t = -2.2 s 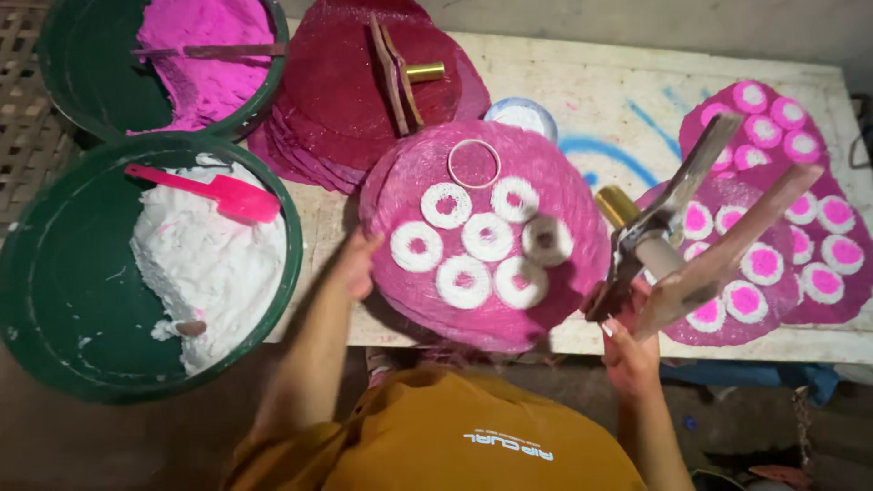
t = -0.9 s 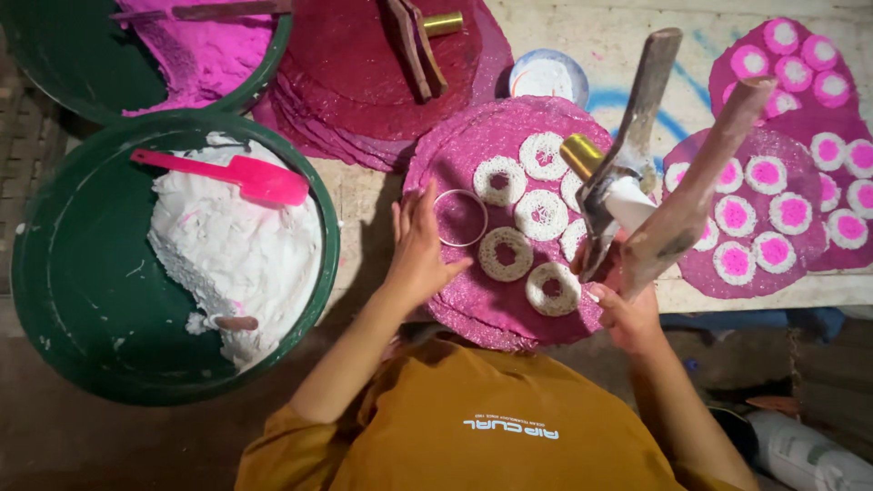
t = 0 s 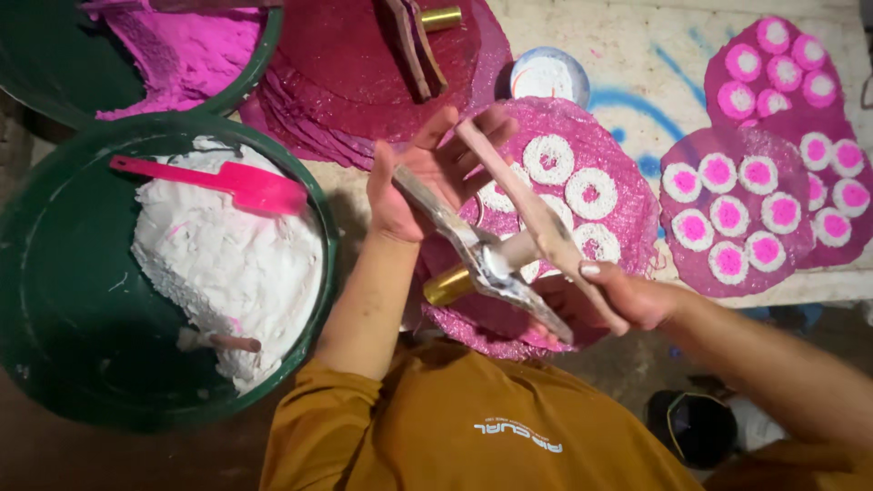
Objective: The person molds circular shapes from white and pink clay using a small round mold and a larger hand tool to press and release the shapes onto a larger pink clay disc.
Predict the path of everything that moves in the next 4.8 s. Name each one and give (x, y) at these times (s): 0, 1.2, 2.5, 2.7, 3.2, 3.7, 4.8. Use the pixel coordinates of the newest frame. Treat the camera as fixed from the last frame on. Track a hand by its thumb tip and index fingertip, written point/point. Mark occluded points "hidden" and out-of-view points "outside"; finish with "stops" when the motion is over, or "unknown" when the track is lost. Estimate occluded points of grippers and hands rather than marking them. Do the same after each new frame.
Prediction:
wooden press with brass nozzle for white dough: (505, 255) (440, 144) (662, 200) (658, 205) (545, 233) (445, 267) (493, 262)
small round ring mold: hidden (439, 198) (445, 276) stops
left hand: (371, 141)/(456, 101) (319, 89)/(348, 81) (456, 308)/(432, 238) (456, 303)/(436, 237) (403, 269)/(410, 185) (283, 220)/(329, 224) (362, 238)/(399, 217)
right hand: (579, 258)/(533, 293) (496, 166)/(513, 198) (741, 244)/(632, 235) (734, 257)/(626, 237) (611, 239)/(571, 269) (496, 251)/(526, 275) (557, 237)/(560, 248)

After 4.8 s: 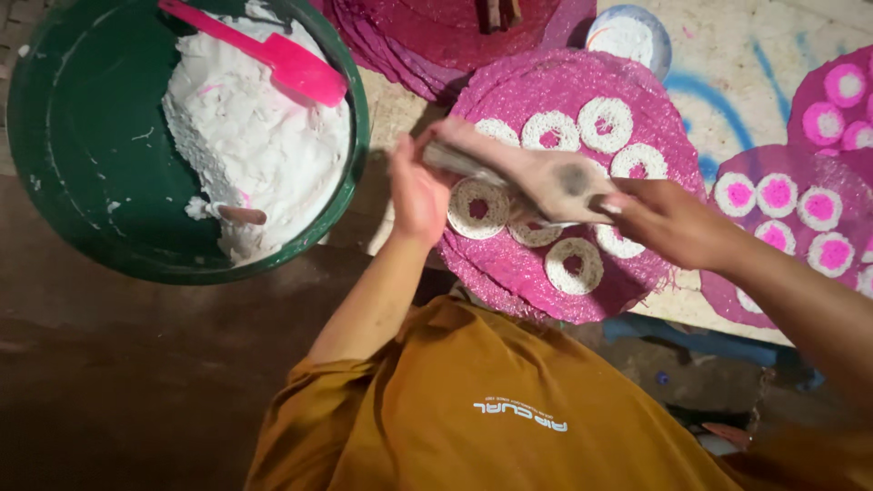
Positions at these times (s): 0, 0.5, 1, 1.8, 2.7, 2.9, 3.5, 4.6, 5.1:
wooden press with brass nozzle for white dough: (548, 185) (645, 134) outside (408, 15) stops
wooden press with brass nozzle for pink dough: (498, 12) (498, 12) (498, 12) outside (531, 120) (532, 110) (574, 83) (125, 357) outside
small round ring mold: (477, 207) (471, 204) (372, 225) hidden hidden hidden (374, 214) hidden hidden
left hand: (412, 140)/(452, 135) (488, 241)/(434, 181) (393, 252)/(347, 209) (417, 156)/(412, 117) (457, 14)/(459, 51) (461, 5)/(465, 42) (476, 156)/(466, 103) (163, 309)/(199, 253) (61, 70)/(85, 41)
right hand: (609, 197)/(605, 215) (710, 177)/(652, 220) (422, 43)/(457, 12) outside/(542, 17) (573, 139)/(566, 175) (577, 133)/(575, 167) (611, 124)/(595, 161) (274, 350)/(333, 304) outside

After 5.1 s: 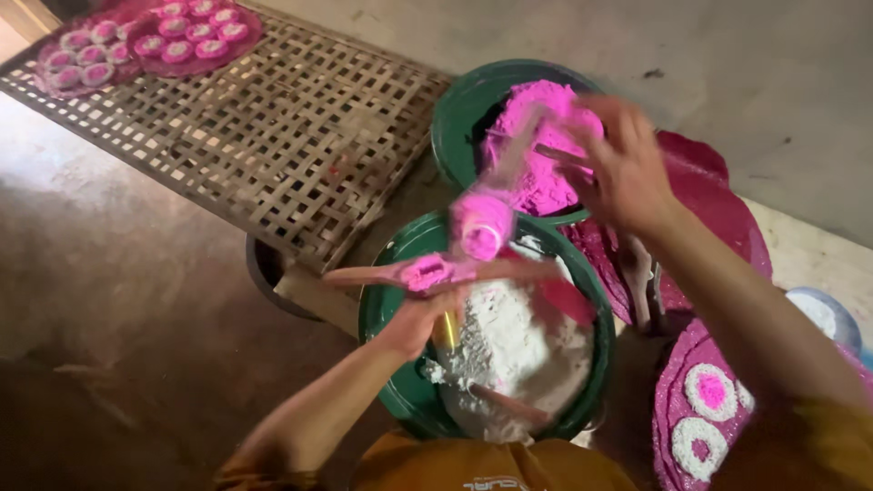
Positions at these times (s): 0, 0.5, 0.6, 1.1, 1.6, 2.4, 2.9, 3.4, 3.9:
wooden press with brass nozzle for pink dough: (453, 256) (375, 262) (376, 260) (378, 255) (385, 245) (385, 220) (391, 215) (340, 201) (450, 254)
long brown dough knife with pink smears: (557, 154) (529, 140) (531, 134) (520, 181) (522, 202) (529, 190) (515, 206) (551, 185) (554, 249)
left hand: (458, 295)/(470, 277) (409, 284)/(401, 265) (409, 284)/(404, 266) (408, 278)/(387, 248) (413, 271)/(398, 248) (398, 230)/(384, 216) (408, 221)/(384, 207) (362, 215)/(347, 201) (460, 281)/(455, 238)
right hand: (569, 175)/(565, 140) (542, 151)/(532, 140) (530, 136)/(528, 134) (526, 186)/(524, 187) (527, 210)/(514, 204) (545, 195)/(538, 191) (524, 215)/(514, 209) (575, 192)/(552, 181) (553, 274)/(507, 256)

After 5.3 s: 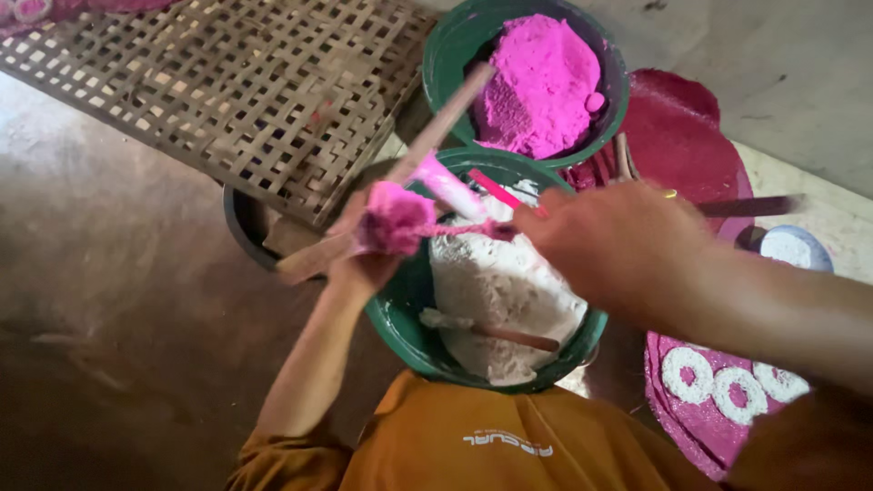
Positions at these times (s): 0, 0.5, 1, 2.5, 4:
wooden press with brass nozzle for pink dough: (400, 207) (434, 217) (429, 208) (349, 112) outside
long brown dough knife with pink smears: (600, 218) (563, 230) (558, 216) (576, 118) hidden
left hand: (412, 223)/(390, 182) (443, 233)/(429, 192) (449, 228)/(434, 183) (380, 155)/(371, 137) (794, 322)/outside
right hand: (559, 241)/(535, 226) (487, 251)/(472, 227) (485, 240)/(473, 219) (571, 119)/(567, 99) outside/(843, 465)

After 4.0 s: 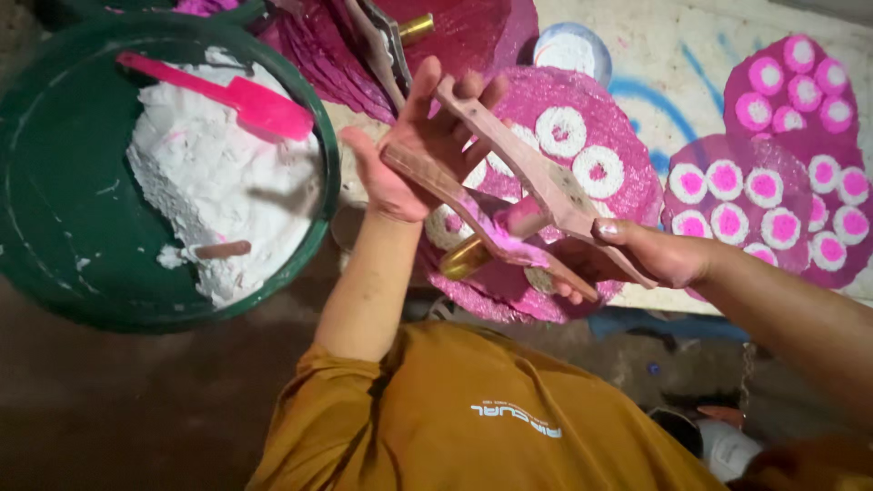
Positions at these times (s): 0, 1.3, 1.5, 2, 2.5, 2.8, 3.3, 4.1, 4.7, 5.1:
wooden press with brass nozzle for pink dough: (525, 218) (564, 198) (557, 199) (571, 206) (667, 174) (589, 169) (541, 189) (579, 209) (596, 206) (598, 166)
pink round mat stack with white dough rings: (539, 194) (539, 194) (539, 194) (539, 194) (520, 203) (523, 193) (527, 185) stops
left hand: (346, 128)/(441, 54) (464, 100)/(493, 102) (461, 105)/(487, 114) (432, 124)/(455, 103) (413, 226)/(395, 177) (412, 122)/(390, 66) (415, 83)/(456, 100) (469, 101)/(495, 120) (508, 107)/(527, 132) (516, 57)/(534, 80)
right hand: (601, 222)/(547, 263) (616, 233)/(611, 274) (609, 233)/(596, 271) (649, 256)/(573, 259) (740, 256)/(615, 213) (658, 227)/(589, 221) (589, 213)/(582, 261) (641, 242)/(621, 284) (632, 241)/(630, 280) (643, 197)/(633, 238)

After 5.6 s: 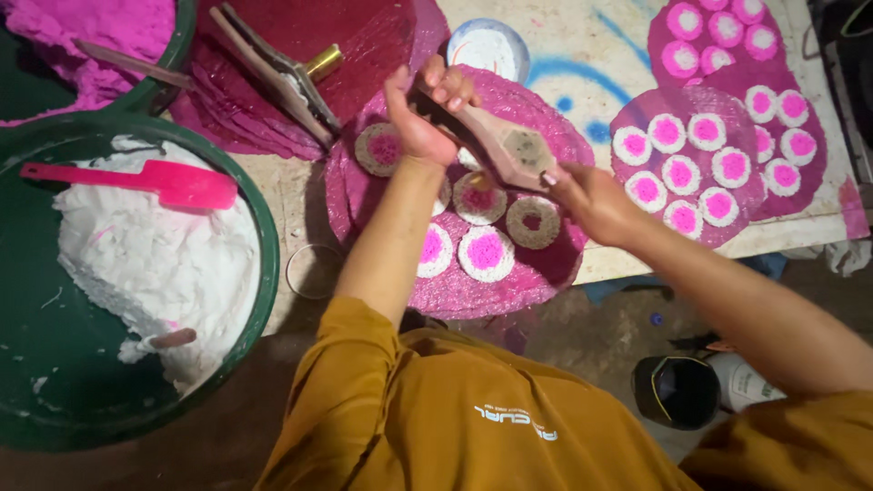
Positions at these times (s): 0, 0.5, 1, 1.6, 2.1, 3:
wooden press with brass nozzle for pink dough: (509, 147) (570, 174) (576, 155) (568, 128) (520, 98) outside
left hand: (408, 65)/(432, 88) (481, 93)/(494, 111) (491, 62)/(508, 82) (480, 43)/(497, 65) (421, 7)/(442, 31) outside
right hand: (555, 170)/(547, 179) (612, 201)/(606, 222) (620, 178)/(608, 208) (606, 153)/(603, 172) (561, 121)/(557, 127) (391, 15)/(402, 43)

